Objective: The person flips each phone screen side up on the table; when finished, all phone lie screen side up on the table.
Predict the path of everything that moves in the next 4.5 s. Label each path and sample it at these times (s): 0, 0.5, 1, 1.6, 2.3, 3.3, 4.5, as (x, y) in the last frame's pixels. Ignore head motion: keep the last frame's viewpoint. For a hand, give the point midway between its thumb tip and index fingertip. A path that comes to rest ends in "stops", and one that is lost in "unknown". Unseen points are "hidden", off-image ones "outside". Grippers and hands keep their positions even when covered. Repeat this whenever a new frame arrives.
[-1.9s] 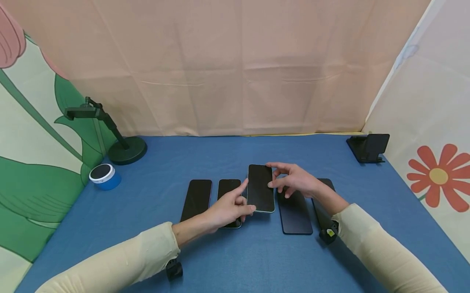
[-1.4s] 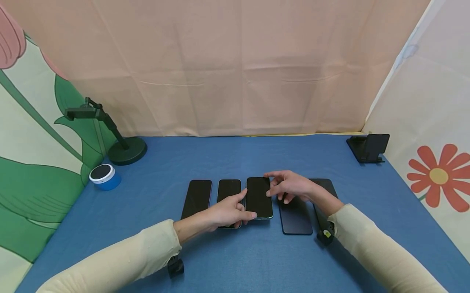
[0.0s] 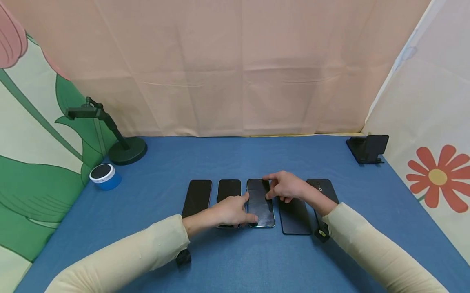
left hand: (250, 205) (254, 212) (253, 214) (253, 214) (262, 213) (284, 219) (284, 216)
right hand: (260, 187) (261, 187) (261, 187) (260, 187) (266, 180) (289, 180) (288, 181)

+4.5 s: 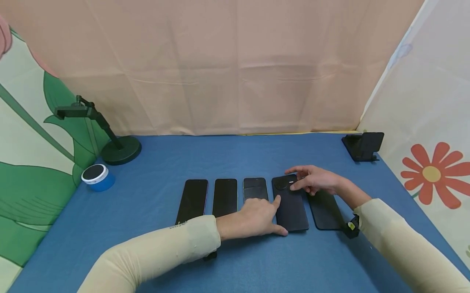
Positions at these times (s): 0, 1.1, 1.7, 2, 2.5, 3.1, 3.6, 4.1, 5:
dark navy smartphone: (290, 202) (290, 201) (290, 200) (289, 199) (289, 198) (284, 186) (279, 189) (283, 191) (290, 191)
left hand: (281, 214) (287, 215) (302, 213) (303, 211) (301, 210) (282, 196) (269, 189) (270, 191) (278, 194)
right hand: (285, 180) (287, 181) (286, 181) (286, 180) (285, 180) (292, 163) (296, 163) (290, 174) (291, 173)

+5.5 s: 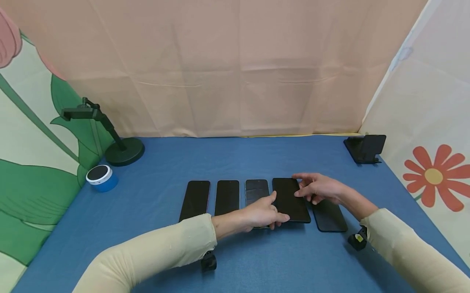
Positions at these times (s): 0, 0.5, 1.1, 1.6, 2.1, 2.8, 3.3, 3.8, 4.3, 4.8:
left hand: (279, 203) (279, 205) (281, 205) (285, 216) (284, 216) (284, 216) (284, 216) (292, 213) (317, 217) (319, 216)
right hand: (290, 183) (289, 184) (289, 186) (290, 185) (289, 185) (289, 185) (289, 185) (297, 178) (315, 175) (318, 178)

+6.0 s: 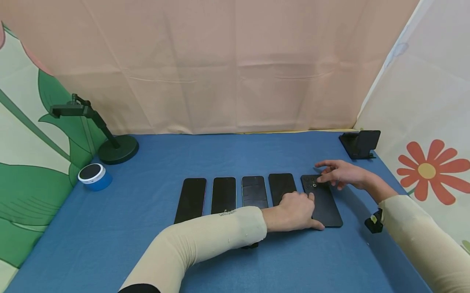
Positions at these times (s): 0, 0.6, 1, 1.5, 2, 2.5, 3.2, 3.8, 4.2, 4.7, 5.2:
black smartphone with round rear camera: (322, 200) (322, 200) (323, 199) (322, 197) (322, 197) (322, 195) (322, 193) (321, 193) (321, 192) (316, 188) (309, 182)
left hand: (316, 212) (315, 211) (315, 211) (324, 210) (339, 212) (337, 209) (337, 209) (334, 205) (332, 203) (321, 198) (307, 188)
right hand: (313, 172) (313, 171) (315, 172) (315, 174) (316, 174) (316, 171) (315, 169) (316, 168) (316, 167) (316, 160) (315, 158)

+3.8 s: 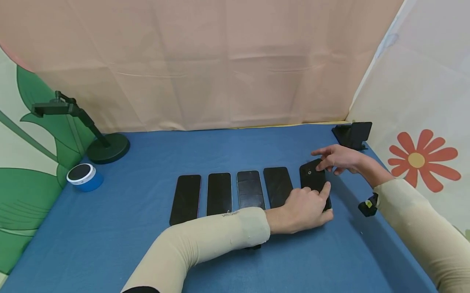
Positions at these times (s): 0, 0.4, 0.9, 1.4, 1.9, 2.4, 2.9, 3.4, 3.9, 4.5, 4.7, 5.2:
black smartphone with round rear camera: (316, 186) (316, 184) (311, 181) (304, 175) (301, 176) (305, 177) (311, 170) (314, 174) (314, 179) (313, 188) stops
left hand: (328, 197) (326, 195) (316, 190) (302, 181) (293, 175) (293, 176) (300, 173) (303, 179) (303, 183) (303, 192) stops
right hand: (310, 161) (310, 160) (310, 153) (309, 151) (310, 151) (314, 156) (318, 154) (320, 158) (316, 162) (311, 172) stops

